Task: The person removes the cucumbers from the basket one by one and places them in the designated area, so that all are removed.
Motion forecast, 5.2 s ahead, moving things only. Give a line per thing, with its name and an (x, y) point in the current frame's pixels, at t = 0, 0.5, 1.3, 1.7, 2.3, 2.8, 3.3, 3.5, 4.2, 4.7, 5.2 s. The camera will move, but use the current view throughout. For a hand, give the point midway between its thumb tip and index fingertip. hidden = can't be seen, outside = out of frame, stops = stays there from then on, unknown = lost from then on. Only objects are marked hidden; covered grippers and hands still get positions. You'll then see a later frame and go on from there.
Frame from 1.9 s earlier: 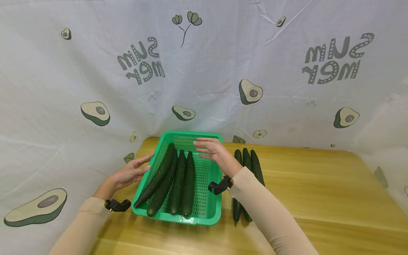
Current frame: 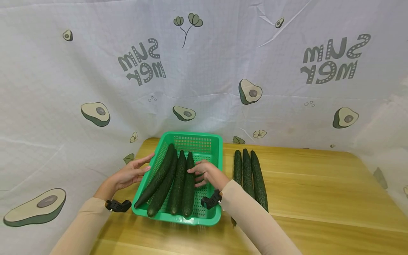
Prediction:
dark green cucumber: (189, 185) (189, 185) (188, 184) (189, 178) (197, 173) (214, 170) (236, 170) (241, 171) (262, 175) (271, 181) (273, 185)
right hand: (199, 168) (198, 171) (197, 166) (199, 160) (207, 152) (223, 147) (245, 149) (251, 150) (270, 155) (279, 161) (280, 166)

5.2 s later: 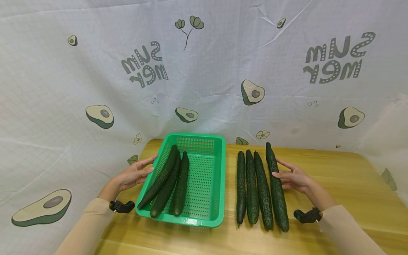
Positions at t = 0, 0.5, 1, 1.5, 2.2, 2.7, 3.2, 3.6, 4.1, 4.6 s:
right hand: (283, 167) (282, 169) (282, 173) (282, 173) (280, 154) (256, 135) (224, 131) (206, 138) (197, 153) (193, 158)

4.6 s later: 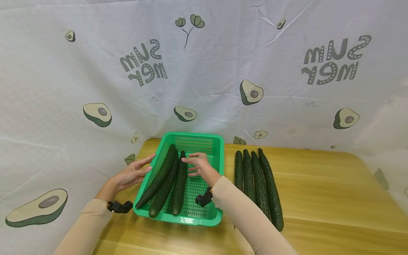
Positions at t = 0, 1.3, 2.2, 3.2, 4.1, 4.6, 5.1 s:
dark green cucumber: (180, 183) (180, 183) (192, 172) (231, 168) (266, 173) (280, 180) (285, 188)
right hand: (192, 158) (190, 171) (201, 154) (240, 149) (274, 155) (289, 163) (292, 171)

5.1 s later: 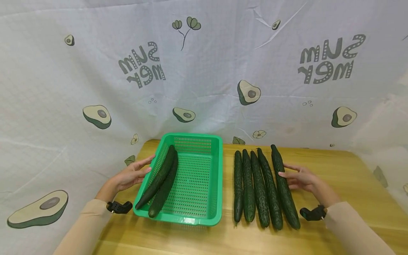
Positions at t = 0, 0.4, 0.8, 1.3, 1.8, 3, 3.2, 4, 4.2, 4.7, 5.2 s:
right hand: (291, 171) (290, 171) (289, 172) (289, 172) (290, 173) (285, 152) (278, 143) (225, 132) (209, 136) (185, 148) (176, 157)

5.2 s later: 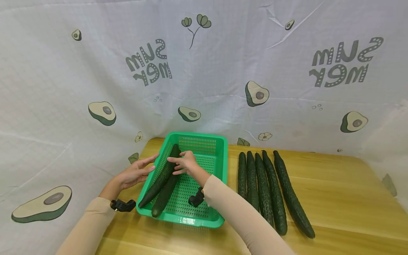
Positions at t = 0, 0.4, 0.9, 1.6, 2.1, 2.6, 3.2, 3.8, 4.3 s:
curved dark green cucumber: (164, 177) (164, 177) (164, 177) (164, 175) (164, 174) (167, 168) (183, 161) (206, 162) (226, 166)
right hand: (181, 156) (179, 158) (176, 160) (176, 158) (176, 157) (180, 151) (196, 143) (218, 143) (238, 147)

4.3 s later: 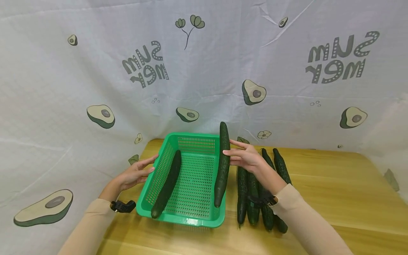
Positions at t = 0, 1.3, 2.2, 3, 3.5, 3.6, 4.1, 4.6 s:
curved dark green cucumber: (224, 165) (251, 174) (280, 182) (308, 188) (310, 191) (310, 192) (306, 193) (305, 193)
right hand: (236, 146) (263, 156) (289, 160) (312, 167) (313, 172) (313, 172) (309, 173) (308, 176)

